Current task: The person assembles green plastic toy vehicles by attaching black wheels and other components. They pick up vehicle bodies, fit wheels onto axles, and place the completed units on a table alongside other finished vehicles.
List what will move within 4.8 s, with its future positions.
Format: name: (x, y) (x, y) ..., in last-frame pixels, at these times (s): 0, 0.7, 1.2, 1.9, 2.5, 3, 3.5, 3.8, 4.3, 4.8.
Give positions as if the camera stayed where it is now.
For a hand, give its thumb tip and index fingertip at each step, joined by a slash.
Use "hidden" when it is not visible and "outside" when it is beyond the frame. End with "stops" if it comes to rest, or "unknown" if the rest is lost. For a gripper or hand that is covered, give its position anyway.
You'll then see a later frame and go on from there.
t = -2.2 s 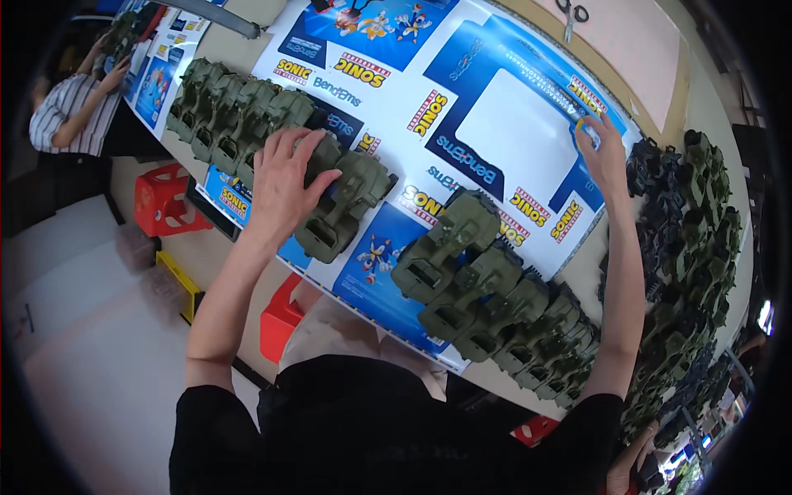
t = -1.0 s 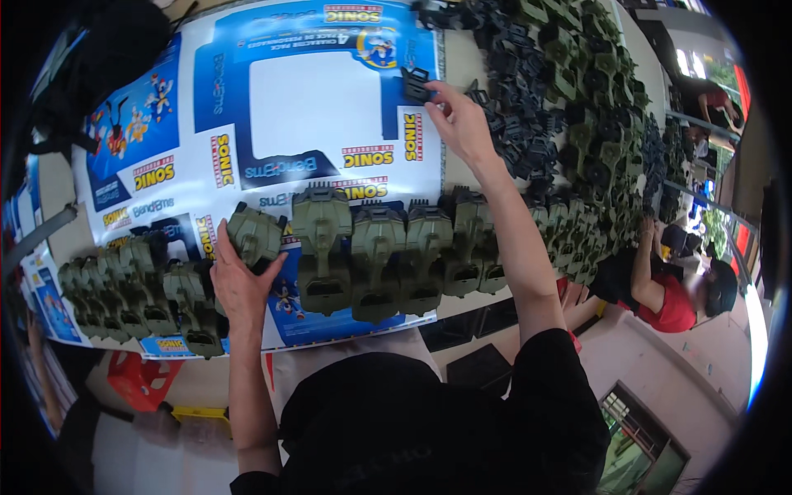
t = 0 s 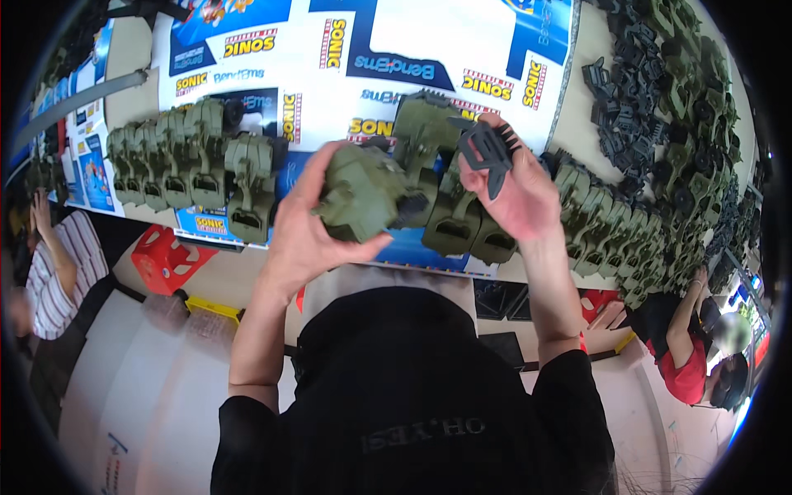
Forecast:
green toy vehicle: (363, 192) (352, 347) (356, 352) (337, 385) (354, 381) (417, 250) outside hidden outside outside
green toy vehicle: (251, 186) (251, 186) (251, 186) (251, 186) (251, 186) (251, 186) (251, 186) (251, 186) (251, 186) (253, 168)
black plastic bumper part: (488, 152) (410, 298) (414, 313) (405, 314) (395, 315) (458, 120) hidden hidden hidden hidden
bunch of black plastic parts: hidden hidden hidden hidden hidden hidden hidden (600, 15) (552, 15) (543, 32)
left hand: (385, 237)/(344, 141) (375, 360)/(365, 280) (380, 373)/(374, 295) (343, 375)/(359, 309) (357, 334)/(364, 290) (438, 221)/(360, 105) (607, 18)/outside (345, 139)/(325, 110) (320, 154)/(314, 136) (264, 170)/(258, 160)
right hand: (532, 153)/(480, 118) (411, 265)/(391, 255) (396, 260)/(362, 269) (365, 317)/(345, 304) (419, 285)/(370, 263) (507, 216)/(562, 151) (565, 4)/outside outside (575, 7)/(571, 17) (605, 26)/(612, 29)

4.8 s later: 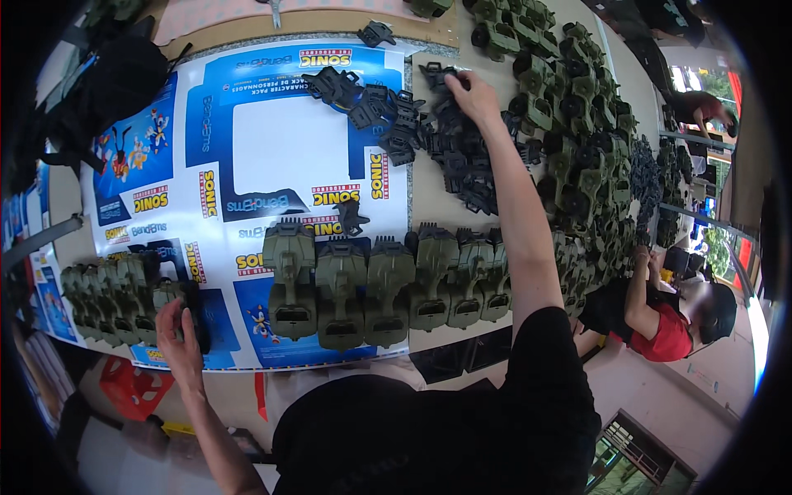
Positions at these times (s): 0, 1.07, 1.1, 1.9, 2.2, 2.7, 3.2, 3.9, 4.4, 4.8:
green toy vehicle: (176, 309) (204, 336) (208, 338) (265, 425) (271, 429) (264, 429) (271, 435) (275, 426) (273, 422) (276, 430)
black plastic bumper part: hidden (280, 230) (265, 263) (296, 378) (295, 393) (286, 436) (299, 399) stops
left hand: (184, 311)/(179, 302) (226, 353)/(172, 314) (230, 362)/(177, 317) (280, 451)/(265, 383) (285, 453)/(269, 382) (272, 453)/(284, 388) (289, 466)/(282, 403) (286, 455)/(275, 389) (282, 450)/(271, 386) (289, 460)/(278, 391)
right hand: (447, 78)/(459, 75) (293, 236)/(273, 191) (281, 288)/(255, 243) (305, 389)/(289, 352) (303, 402)/(283, 369) (309, 454)/(267, 424) (298, 406)/(295, 382) (293, 405)/(287, 382) (295, 398)/(287, 380) (304, 404)/(285, 380)

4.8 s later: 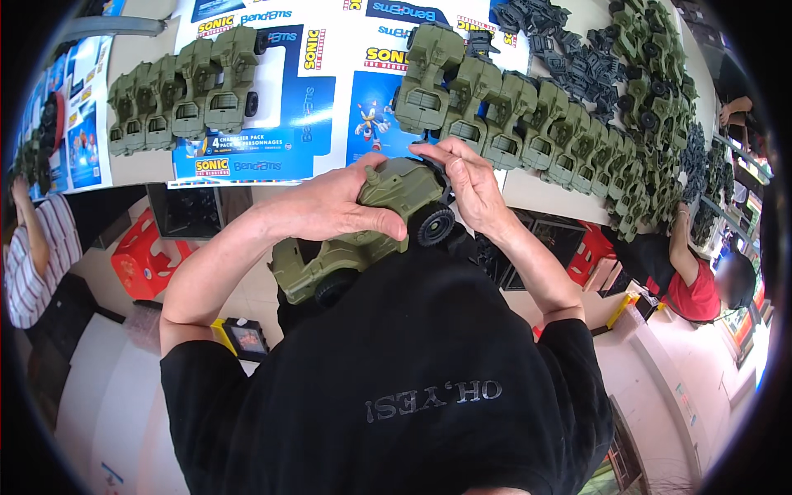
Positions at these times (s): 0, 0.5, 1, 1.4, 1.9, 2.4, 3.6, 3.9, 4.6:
green toy vehicle: (381, 215) (390, 226) (404, 251) (403, 243) (408, 240) (419, 247) (392, 167) (409, 155) (454, 90)
black plastic bumper part: (438, 171) (449, 208) (462, 243) (462, 225) (464, 223) (470, 232) (444, 110) (458, 96) (507, 29)
left hand: (408, 239)/(393, 171) (407, 281)/(395, 195) (409, 300)/(412, 211) (426, 284)/(399, 211) (419, 277)/(415, 195) (409, 289)/(421, 192) (370, 140)/(425, 133) (368, 111)/(441, 121) (451, 27)/(477, 76)
right hand: (449, 162)/(417, 148) (461, 163)/(422, 177) (469, 177)/(394, 186) (462, 158)/(390, 175) (475, 167)/(400, 176) (485, 201)/(422, 176) (426, 176)/(461, 95) (446, 160)/(486, 86) (497, 93)/(539, 44)

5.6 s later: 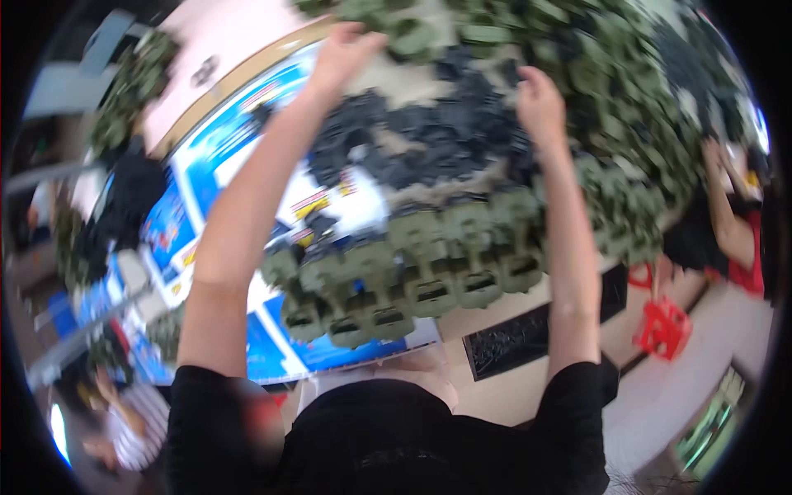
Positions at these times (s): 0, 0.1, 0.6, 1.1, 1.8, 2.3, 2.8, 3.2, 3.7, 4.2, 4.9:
green toy vehicle: hidden hidden (195, 317) (219, 312) (229, 358) (243, 373) (241, 371) (241, 386) (244, 394) stops
black plastic bumper part: hidden hidden (502, 69) (275, 281) (265, 322) (226, 365) (234, 356) (239, 361) (244, 356) (244, 351) (247, 366)
left hand: (385, 37)/(364, 28) (389, 112)/(385, 98) (207, 299)/(180, 301) (246, 328)/(195, 295) (245, 380)/(222, 325) (248, 401)/(243, 345) (256, 388)/(223, 348) (249, 411)/(233, 354) (240, 411)/(247, 359) (237, 409)/(249, 361) (243, 414)/(251, 367)
right hand: (523, 82)/(523, 69) (518, 73)/(522, 66) (509, 79)/(517, 72) (271, 298)/(271, 268) (257, 306)/(255, 294) (235, 377)/(218, 350) (240, 365)/(236, 344) (253, 372)/(228, 349) (248, 369)/(242, 342) (251, 364)/(240, 340) (254, 379)/(249, 363)

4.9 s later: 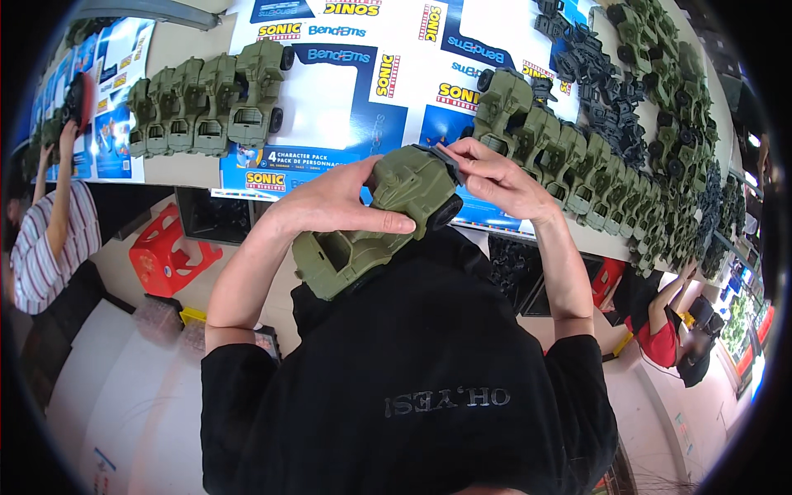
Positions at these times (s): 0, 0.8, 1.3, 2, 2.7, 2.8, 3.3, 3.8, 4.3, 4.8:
green toy vehicle: (391, 210) (425, 250) (418, 283) (576, 3) (603, 12) (611, 14) stops
black plastic bumper part: (447, 162) (475, 235) (460, 277) hidden hidden hidden hidden hidden hidden hidden
left hand: (413, 231)/(400, 172) (412, 277)/(422, 201) (369, 285)/(427, 230) outside (605, 3)/outside outside outside outside unknown
right hand: (464, 181)/(440, 162) (471, 165)/(419, 196) (455, 230)/(426, 225) (608, 179)/(599, 171) (650, 170)/(643, 164) (654, 128)/(647, 127) (626, 80)/(627, 79) (615, 119)/(619, 94) outside outside

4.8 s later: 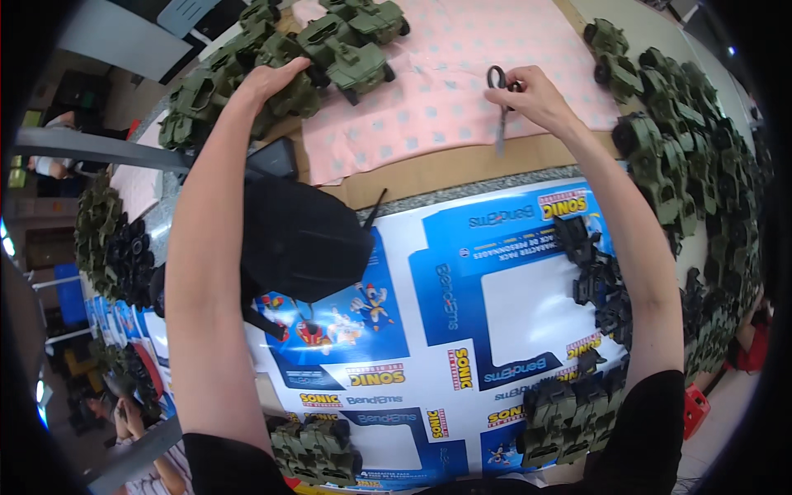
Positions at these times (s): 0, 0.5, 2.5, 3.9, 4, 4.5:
black-handled scissors: (502, 101) (578, 223) hidden hidden hidden hidden
green toy vehicle: (287, 82) (287, 82) (287, 82) (299, 81) (300, 82) (312, 87)
green toy vehicle: (345, 56) (345, 56) (345, 56) (345, 56) (345, 56) (366, 72)
green toy vehicle: (371, 17) (371, 17) (371, 17) (367, 13) (367, 14) (411, 39)
left hand: (311, 60)/(278, 78) (467, 194)/(447, 170) (422, 481)/(410, 452) (307, 56)/(267, 72) (315, 57)/(280, 75) (340, 62)/(329, 85)
right hand: (489, 100)/(499, 92) (596, 168)/(567, 183) unknown

